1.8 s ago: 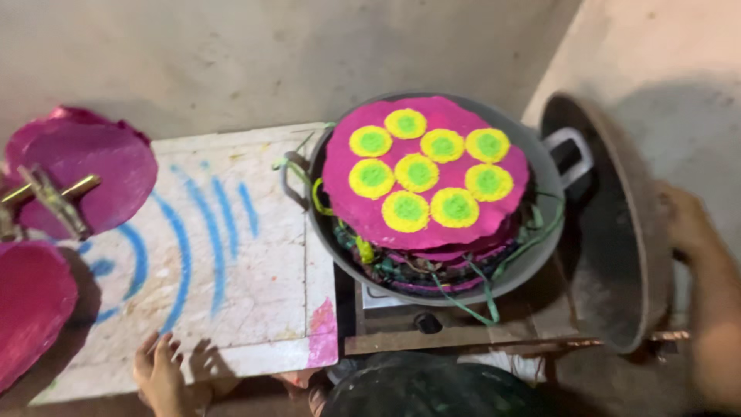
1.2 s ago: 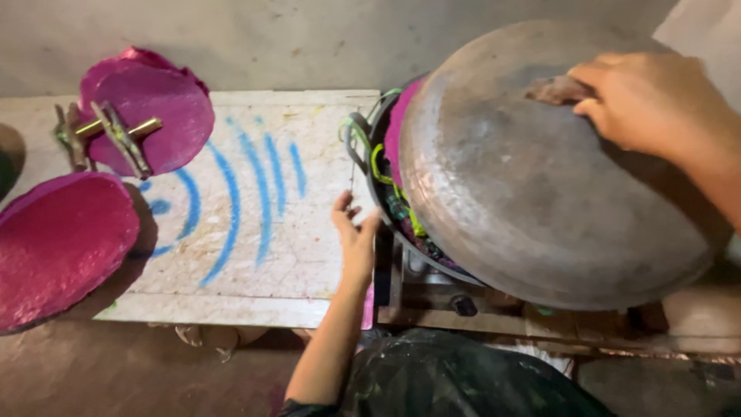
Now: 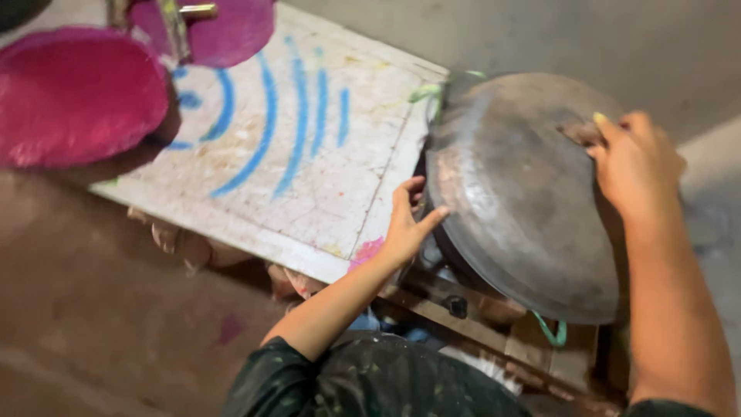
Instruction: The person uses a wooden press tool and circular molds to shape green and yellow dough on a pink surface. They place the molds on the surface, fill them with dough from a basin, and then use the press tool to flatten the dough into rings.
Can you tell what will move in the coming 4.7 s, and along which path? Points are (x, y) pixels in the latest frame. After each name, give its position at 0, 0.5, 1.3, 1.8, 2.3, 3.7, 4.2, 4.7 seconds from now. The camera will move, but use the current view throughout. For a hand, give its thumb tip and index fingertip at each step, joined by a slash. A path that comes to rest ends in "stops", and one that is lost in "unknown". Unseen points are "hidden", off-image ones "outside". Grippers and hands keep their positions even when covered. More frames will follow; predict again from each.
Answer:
large metal wok lid: (538, 197) (500, 179) hidden hidden hidden hidden hidden hidden
round tray lined with pink sheet: (79, 98) (79, 98) (79, 98) (58, 152) (60, 126) (14, 140) outside outside
wooden dough press with brass barrel: (118, 12) (118, 12) (118, 12) (118, 12) (118, 12) (118, 12) (118, 12) (130, 52)
left hand: (445, 211)/(421, 179) (284, 306)/(279, 282) (33, 333)/(30, 311) outside/(20, 186) (50, 174)/(72, 168) (25, 162)/(45, 154) outside outside
right hand: (591, 150)/(600, 121) (534, 254)/(549, 247) (137, 225)/(147, 206) (155, 158)/(172, 157) (126, 168)/(146, 157) (90, 154)/(115, 135) (158, 87)/(181, 70) (126, 80)/(148, 67)

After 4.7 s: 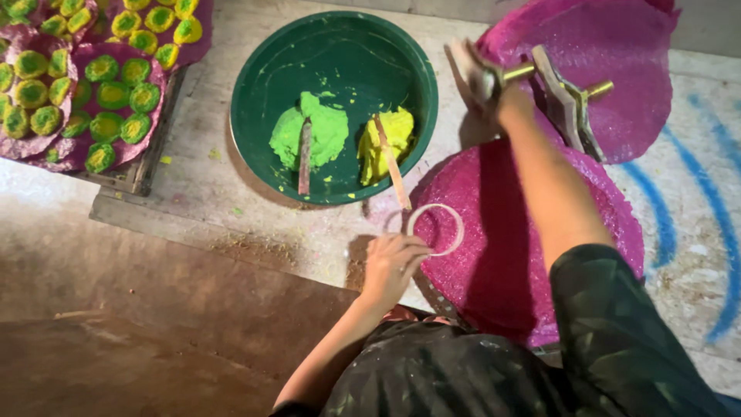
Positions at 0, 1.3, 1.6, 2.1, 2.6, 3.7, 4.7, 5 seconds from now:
thin circular ring mold: (435, 229) (470, 241) (466, 250) (466, 250) (466, 250) (466, 250) (471, 215) (476, 186)
wooden dough press with brass barrel: (489, 79) (585, 218) (534, 219) (479, 231) (470, 222) (465, 233) (636, 262) (539, 279)
left hand: (424, 259)/(426, 253) (457, 236)/(455, 216) (418, 191)/(391, 159) (385, 150)/(432, 149) (399, 159)/(418, 176) (397, 173)/(411, 190) (477, 249)/(455, 182) (492, 291)/(514, 267)
right hand: (483, 116)/(505, 95) (635, 286)/(597, 285) (600, 279)/(567, 292) (550, 268)/(537, 300) (517, 241)/(530, 281) (503, 245)/(510, 262) (667, 318)/(619, 318) (573, 316)/(576, 274)

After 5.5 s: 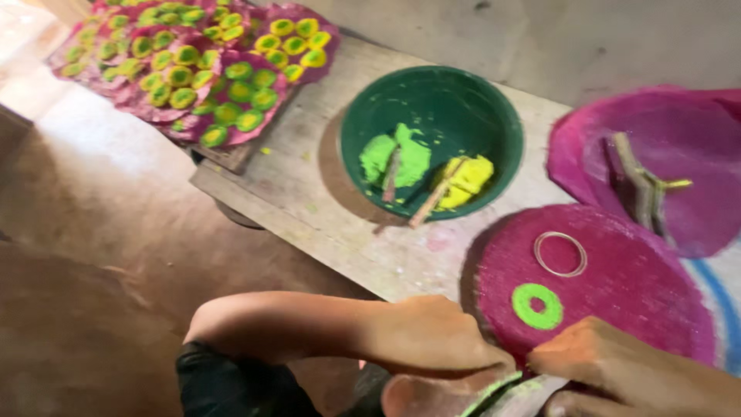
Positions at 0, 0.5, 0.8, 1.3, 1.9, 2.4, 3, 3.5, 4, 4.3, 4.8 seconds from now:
wooden dough press with brass barrel: (498, 396) (329, 176) (327, 113) (344, 108) (339, 102) (357, 119) (360, 121) (344, 115) (337, 101) (352, 113) (360, 115)
dark wooden spatula stick: (391, 174) (391, 174) (391, 174) (403, 149) (381, 178) (430, 118) (387, 127) (391, 99) (367, 98) (379, 113) (372, 119)
left hand: (491, 381)/(495, 373) (290, 190)/(314, 196) (329, 136)/(330, 126) (353, 122)/(350, 102) (351, 114)/(347, 101) (343, 142)/(356, 103) (355, 135)/(365, 109) (349, 131)/(351, 102) (342, 114)/(345, 92) (352, 129)/(354, 93) (354, 129)/(365, 103)
right hand: (552, 412)/(557, 388) (451, 179)/(459, 181) (388, 131)/(404, 107) (404, 158)/(408, 155) (384, 187)/(381, 180) (399, 125)/(401, 125) (354, 123)/(361, 121) (383, 105)/(377, 100) (358, 101)/(359, 92) (345, 123)/(350, 119) (345, 121)/(351, 117)

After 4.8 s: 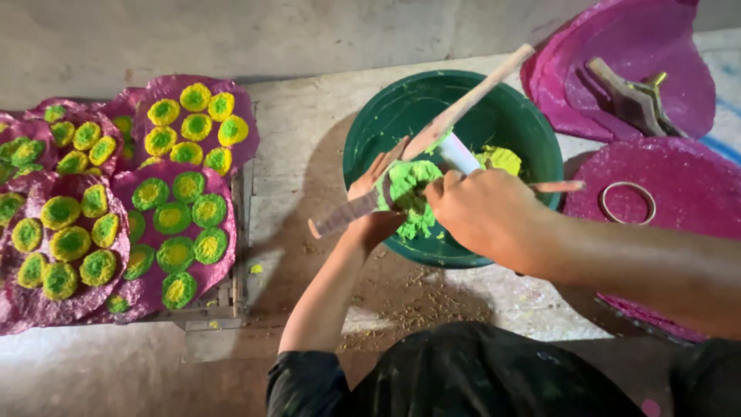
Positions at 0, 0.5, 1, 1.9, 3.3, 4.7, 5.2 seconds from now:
thin circular ring mold: (628, 204) (628, 204) (628, 204) (628, 204) (628, 204) (632, 231) (664, 245)
wooden dough press with brass barrel: (415, 174) (402, 175) (399, 170) (361, 134) outside outside (706, 257)
dark wooden spatula stick: (504, 189) (556, 163) (547, 165) (444, 212) (369, 196) stops
left hand: (413, 193)/(416, 157) (415, 185)/(408, 148) (409, 190)/(407, 160) (382, 150)/(350, 116) (711, 329)/(695, 307) (608, 278)/(615, 248) (645, 234)/(615, 203)
right hand: (450, 203)/(450, 192) (518, 186)/(496, 170) (503, 194)/(483, 172) (455, 228)/(438, 198) outside outside outside/(726, 307)

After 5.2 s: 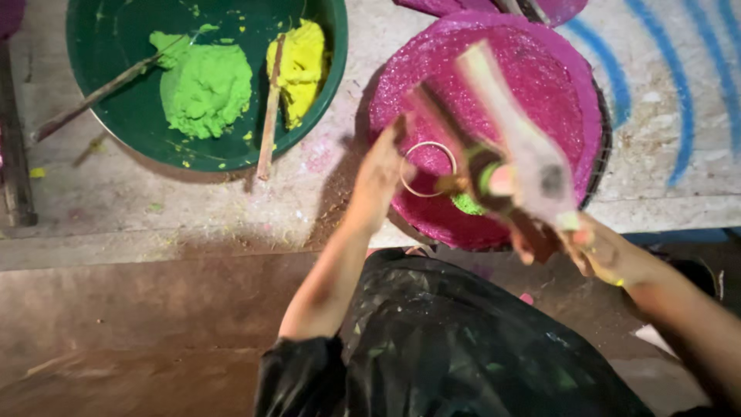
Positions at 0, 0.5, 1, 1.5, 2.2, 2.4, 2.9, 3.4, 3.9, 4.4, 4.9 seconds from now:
thin circular ring mold: (428, 169) (428, 169) (428, 169) (428, 169) (440, 174) (448, 180) (452, 128) (467, 139) stops
wooden dough press with brass barrel: (507, 176) (469, 149) (457, 154) (433, 139) (603, 137) (604, 142) (587, 146) (598, 185) (595, 181) (485, 187) (505, 147)
left hand: (407, 156)/(402, 109) (348, 86)/(368, 85) (350, 100)/(368, 101) (325, 77)/(347, 87) (437, 211)/(417, 147) (443, 218)/(426, 148) (449, 159)/(418, 80) (445, 195)/(442, 149) (452, 194)/(446, 160) (398, 106)/(475, 62) (408, 18)/(451, 57)
right hand: (568, 238)/(516, 233) (526, 156)/(525, 202) (502, 164)/(525, 211) (478, 164)/(488, 195) (710, 181)/(585, 187) (710, 194)/(584, 191) (695, 186)/(557, 203) (584, 247)/(565, 265) (590, 234)/(552, 248) (553, 202)/(488, 215) (563, 164)/(567, 192)

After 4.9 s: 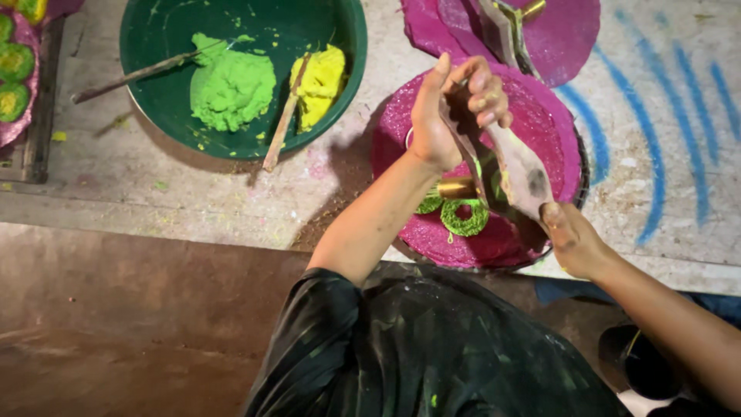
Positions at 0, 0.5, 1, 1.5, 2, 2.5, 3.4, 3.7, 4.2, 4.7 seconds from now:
wooden dough press with brass barrel: (504, 180) (502, 149) (479, 122) (481, 319) (434, 352) (429, 235) (430, 240) (426, 229) (375, 246) (345, 245)
left hand: (439, 55)/(469, 92) (434, 39)/(455, 73) (423, 24)/(439, 41) (550, 345)/(551, 351) (390, 313)/(394, 292) (376, 261)/(392, 255) (389, 279)/(410, 249) (389, 271)/(411, 239) (367, 247)/(359, 222) (343, 253)/(320, 232)
right hand: (552, 207)/(553, 234) (536, 175)/(531, 203) (520, 144)/(517, 165) (579, 333)/(593, 269) (544, 403)/(541, 360) (559, 193)/(550, 182) (514, 310)/(575, 336) (548, 301)/(526, 321) (570, 238)/(596, 223) (525, 217)/(529, 205)

